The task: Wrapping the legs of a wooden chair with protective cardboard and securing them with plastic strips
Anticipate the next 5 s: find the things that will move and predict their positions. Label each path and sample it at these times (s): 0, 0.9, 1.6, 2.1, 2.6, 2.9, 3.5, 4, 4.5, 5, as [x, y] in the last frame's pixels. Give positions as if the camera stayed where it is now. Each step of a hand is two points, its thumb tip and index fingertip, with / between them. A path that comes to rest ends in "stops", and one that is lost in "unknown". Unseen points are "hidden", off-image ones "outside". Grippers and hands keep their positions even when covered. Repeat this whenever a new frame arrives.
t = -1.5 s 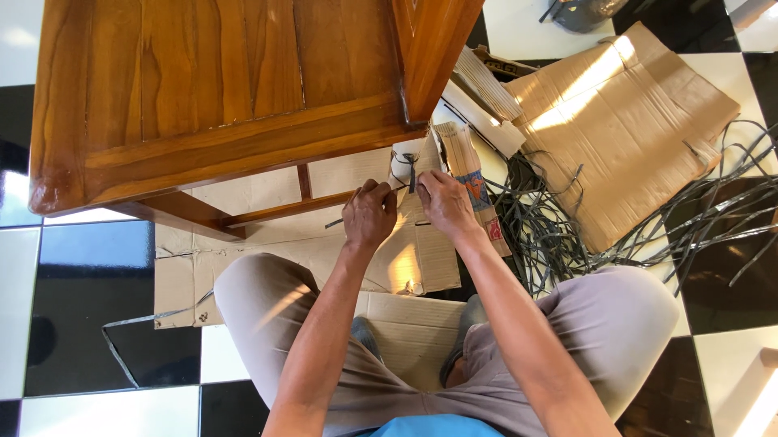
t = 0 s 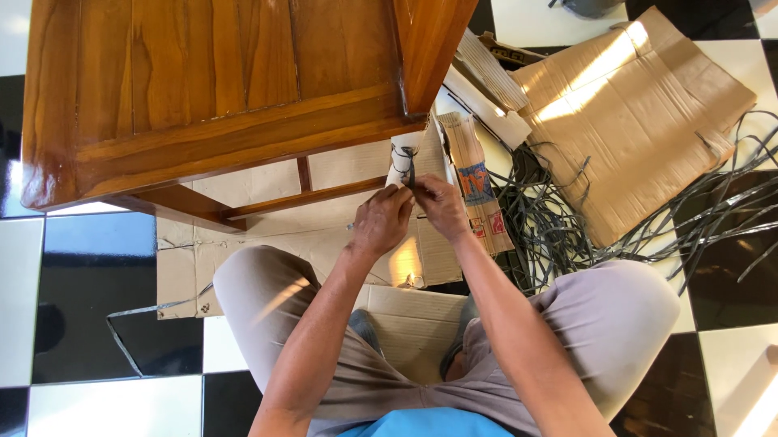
left hand: [409, 202]/[407, 206] [401, 179]/[398, 181] [398, 175]/[399, 180] [397, 178]/[398, 176] [397, 177]/[398, 182] [402, 176]/[399, 182] [394, 181]/[392, 178] [389, 169]/[390, 166] [400, 171]/[400, 165] [390, 179]/[388, 171]
right hand: [410, 188]/[404, 184] [406, 188]/[403, 189] [409, 182]/[409, 177] [406, 184]/[400, 177] [403, 187]/[399, 178] [405, 188]/[400, 177] [402, 188]/[401, 177] [406, 185]/[409, 188] [400, 195]/[403, 197] [399, 206]/[399, 201]

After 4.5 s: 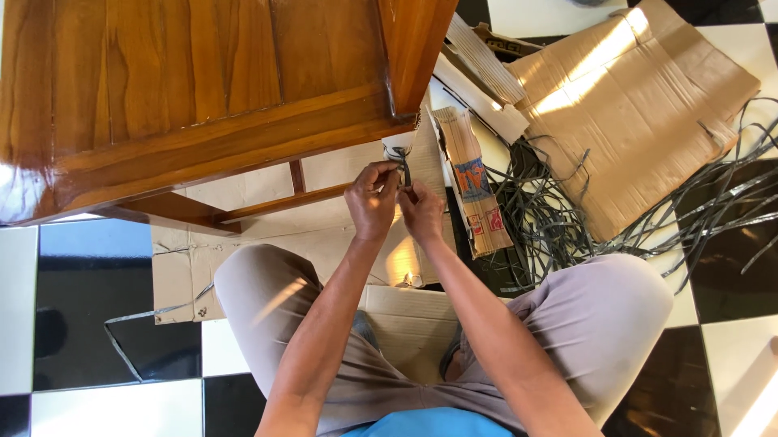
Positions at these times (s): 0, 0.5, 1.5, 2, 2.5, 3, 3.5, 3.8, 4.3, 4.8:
black plastic strip: hidden hidden hidden [495, 265] [460, 224] [421, 221] [418, 212] [366, 158] [378, 156] [403, 181]
left hand: [395, 172]/[394, 167] [385, 180]/[383, 172] [429, 243]/[426, 236] [430, 251]/[429, 245] [455, 225]/[458, 234] [436, 238]/[428, 236] [378, 190]/[379, 191] [366, 155]/[363, 151] [370, 163]/[374, 160] [381, 192]/[381, 194]
right hand: [397, 196]/[400, 197] [396, 206]/[396, 201] [482, 257]/[482, 252] [494, 270]/[495, 261] [467, 232]/[476, 218] [422, 249]/[423, 234] [457, 220]/[458, 227] [461, 164]/[463, 174] [414, 154]/[413, 158] [423, 192]/[419, 193]

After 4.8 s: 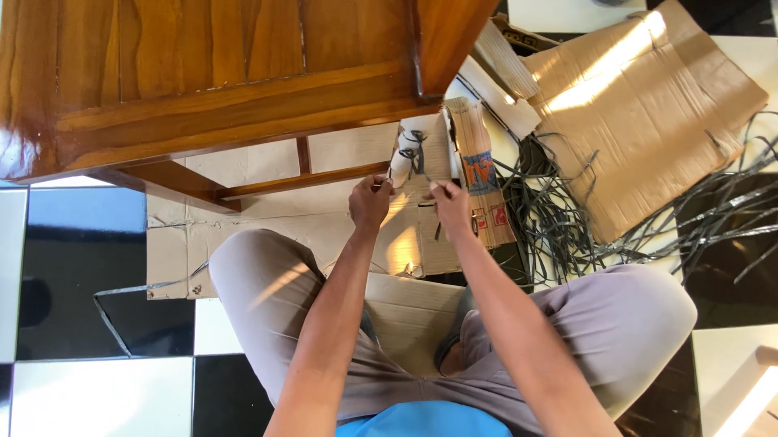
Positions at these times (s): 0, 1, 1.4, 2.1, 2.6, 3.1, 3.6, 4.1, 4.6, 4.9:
black plastic strip: [413, 174] [407, 200] [410, 204] [410, 194] [409, 189] [408, 189] [402, 189] [406, 188] stops
left hand: [390, 182]/[389, 185] [408, 202]/[404, 205] [403, 184]/[401, 188] [407, 185]/[402, 187] [410, 188]/[406, 192] [408, 201]/[408, 202] [396, 183]/[398, 187] [403, 183]/[402, 188] [413, 194]/[415, 184] [406, 199]/[406, 201]
right hand: [432, 186]/[428, 186] [410, 226]/[404, 224] [411, 237]/[408, 238] [404, 247]/[407, 243] [417, 199]/[422, 190] [420, 200]/[408, 190] [412, 192]/[407, 191] [414, 185]/[414, 192] [414, 191]/[412, 186] [417, 195]/[410, 189]

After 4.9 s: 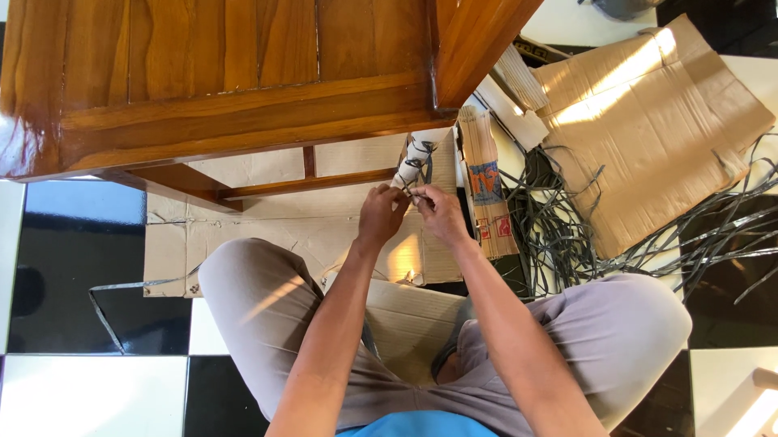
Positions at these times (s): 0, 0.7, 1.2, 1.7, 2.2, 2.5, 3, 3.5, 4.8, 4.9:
left hand: [405, 201]/[405, 203] [421, 221]/[412, 208] [405, 197]/[408, 203] [390, 188]/[395, 185] [387, 198]/[398, 187] [395, 201]/[406, 194] [403, 195]/[402, 196] [390, 174]/[398, 184] [406, 194]/[403, 189] [405, 194]/[402, 188]
right hand: [417, 197]/[410, 191] [419, 198]/[414, 191] [423, 198]/[423, 199] [437, 177]/[434, 178] [433, 190]/[430, 186] [418, 195]/[416, 189] [408, 198]/[405, 188] stops

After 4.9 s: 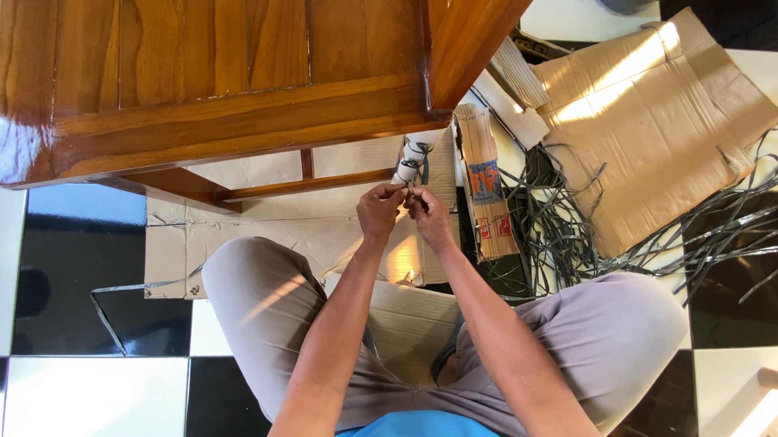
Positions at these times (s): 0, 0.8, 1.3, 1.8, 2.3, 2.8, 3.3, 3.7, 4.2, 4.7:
black plastic strip: [407, 188] [404, 183] [403, 181] [401, 169] stops
black plastic strip: hidden hidden hidden hidden hidden [470, 240] [452, 226] [429, 231] [392, 216] [420, 223]
left hand: [404, 194]/[401, 188] [399, 181]/[398, 178] [403, 183]/[403, 181] [382, 192]/[382, 187] [423, 251]/[423, 248] [421, 258]/[422, 256] [445, 215]/[447, 223] [410, 208]/[406, 205] [372, 200]/[370, 201] [416, 219]/[412, 218]
right hand: [407, 197]/[402, 191] [401, 199]/[407, 201] [402, 202]/[403, 202] [427, 242]/[423, 238] [484, 253]/[482, 247] [470, 252]/[469, 237] [457, 236]/[457, 226] [449, 252]/[450, 255] [484, 246]/[486, 252] [427, 231]/[426, 235]

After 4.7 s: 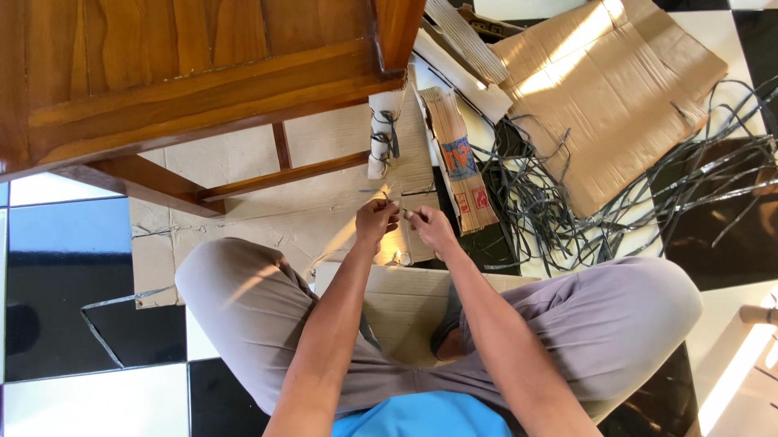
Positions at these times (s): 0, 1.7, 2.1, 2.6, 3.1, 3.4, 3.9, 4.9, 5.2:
black plastic strip: [401, 209] [361, 172] [374, 171] [380, 186] [378, 187] [376, 193] [378, 188] [373, 178] [374, 178]
left hand: [397, 205]/[393, 206] [351, 174]/[350, 178] [357, 180]/[357, 180] [375, 186]/[372, 191] [381, 187]/[379, 190] [382, 191]/[381, 191] [384, 201]/[381, 193] [366, 180]/[369, 182] [371, 179]/[373, 179]
right hand: [409, 215]/[408, 219] [388, 162]/[397, 168] [394, 171]/[393, 175] [385, 197]/[382, 199] [391, 198]/[389, 193] [377, 184]/[378, 179] stops

